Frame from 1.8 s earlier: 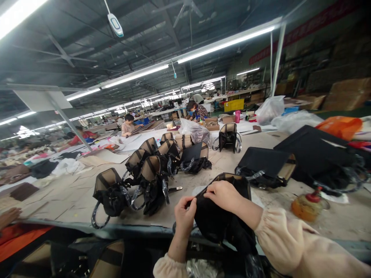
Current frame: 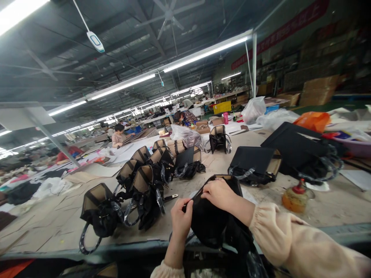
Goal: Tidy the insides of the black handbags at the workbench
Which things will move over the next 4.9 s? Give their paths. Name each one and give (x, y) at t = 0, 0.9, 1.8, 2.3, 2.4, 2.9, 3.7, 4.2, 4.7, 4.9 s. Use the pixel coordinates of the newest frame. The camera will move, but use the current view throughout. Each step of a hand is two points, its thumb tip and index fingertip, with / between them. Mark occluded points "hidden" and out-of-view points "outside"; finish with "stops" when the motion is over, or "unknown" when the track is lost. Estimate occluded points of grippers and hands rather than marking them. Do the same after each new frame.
left hand: (191, 201)/(192, 203) (192, 202)/(194, 203) (197, 195)/(195, 205) (197, 195)/(194, 205) (196, 195)/(194, 205) (200, 191)/(199, 195) (200, 192)/(199, 196) (203, 186)/(202, 190) stops
right hand: (202, 195)/(206, 196) (201, 193)/(200, 187) (206, 190)/(204, 187) (205, 187)/(204, 188) (205, 187)/(205, 188) (206, 187)/(204, 185) (207, 183)/(208, 183) (210, 181)/(208, 178) (212, 178)/(210, 178) (212, 178)/(211, 179)

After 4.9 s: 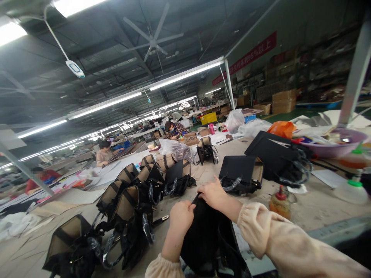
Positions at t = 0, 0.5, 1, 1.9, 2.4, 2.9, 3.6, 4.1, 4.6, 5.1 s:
black handbag: (207, 234) (210, 232) (213, 232) (213, 236) (213, 236) (208, 233) (219, 232) (220, 232) (219, 227) (218, 223)
left hand: (192, 206)/(191, 212) (197, 199)/(196, 203) (197, 197)/(196, 201) (198, 195)/(195, 199) (199, 193)/(197, 202) (184, 218)/(181, 230) (195, 240)/(195, 268) (223, 217)/(220, 204) (218, 200)/(215, 202) (216, 196)/(214, 199)
right hand: (200, 195)/(199, 195) (201, 194)/(199, 195) (229, 210)/(227, 193) (236, 248)/(229, 210) (237, 246)/(233, 211) (234, 253)/(235, 216) (243, 213)/(239, 213) (240, 214)/(235, 214) (234, 208)/(228, 196) (231, 200)/(229, 199)

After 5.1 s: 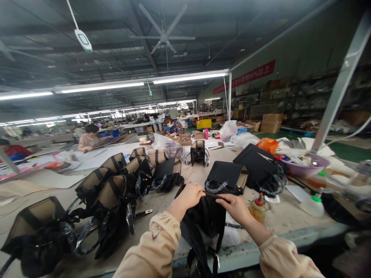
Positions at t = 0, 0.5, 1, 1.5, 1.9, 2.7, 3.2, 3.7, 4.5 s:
left hand: (205, 194)/(202, 197) (205, 192)/(202, 195) (205, 192)/(202, 194) (200, 192)/(197, 195) (198, 190)/(195, 193) (197, 190)/(195, 192) (196, 194)/(192, 194) (197, 190)/(194, 191) (199, 188)/(197, 190)
right hand: (218, 199)/(215, 198) (217, 197)/(216, 199) (213, 196)/(213, 197) (213, 195)/(213, 199) (213, 196)/(214, 201) (208, 196)/(210, 199) (202, 192)/(206, 197) (208, 195)/(212, 199) (208, 194)/(212, 198)

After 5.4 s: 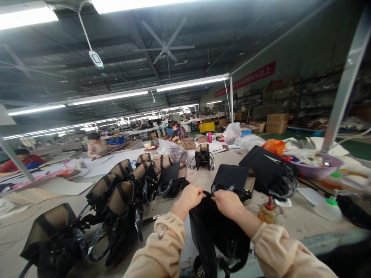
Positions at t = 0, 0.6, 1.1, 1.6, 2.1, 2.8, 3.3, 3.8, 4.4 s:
black handbag: (219, 228) (224, 230) (224, 230) (225, 229) (218, 234) (222, 238) (216, 234) (220, 229) (219, 225)
left hand: (206, 196)/(203, 196) (211, 193)/(207, 194) (211, 193)/(208, 194) (210, 205)/(200, 187) (193, 212)/(193, 191) (198, 211)/(197, 191) (208, 204)/(206, 195) (211, 195)/(210, 197) (208, 192)/(207, 194)
right hand: (213, 197)/(217, 200) (218, 199)/(221, 202) (215, 195)/(218, 198) (216, 194)/(220, 195) (214, 196)/(219, 195) (234, 218)/(241, 226) (229, 217)/(237, 228) (226, 208)/(227, 206) (213, 192)/(216, 198)

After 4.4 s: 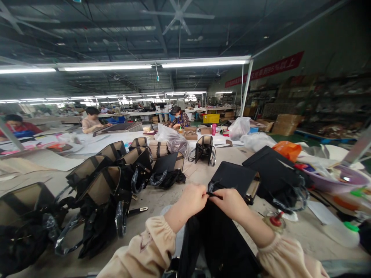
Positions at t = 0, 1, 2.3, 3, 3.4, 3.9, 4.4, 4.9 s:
black handbag: (214, 239) (219, 244) (217, 239) (221, 245) stops
left hand: (206, 196)/(204, 198) (209, 197)/(208, 199) (205, 197)/(206, 195) (204, 203)/(201, 200) (202, 205)/(206, 197) (205, 204)/(208, 200) (203, 198)/(203, 201) (202, 196)/(201, 201)
right hand: (212, 197)/(215, 205) (215, 197)/(215, 203) (214, 194)/(209, 194) (217, 195)/(214, 196) stops

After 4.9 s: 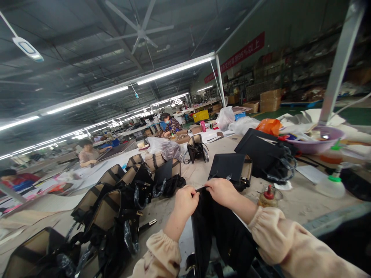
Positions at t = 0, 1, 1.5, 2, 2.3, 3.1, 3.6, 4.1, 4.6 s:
left hand: (196, 193)/(197, 198) (195, 193)/(194, 197) (194, 193)/(193, 197) (192, 200)/(190, 192) (192, 195)/(191, 196) (191, 196)/(190, 199) (193, 198)/(191, 200) (192, 195)/(190, 200) (195, 199)/(193, 200)
right hand: (208, 188)/(206, 190) (202, 190)/(203, 191) (200, 191)/(200, 191) (200, 189)/(202, 191) (201, 189)/(203, 192) (201, 190)/(203, 192) (197, 193)/(200, 194) (197, 194)/(198, 194) (197, 195)/(200, 197)

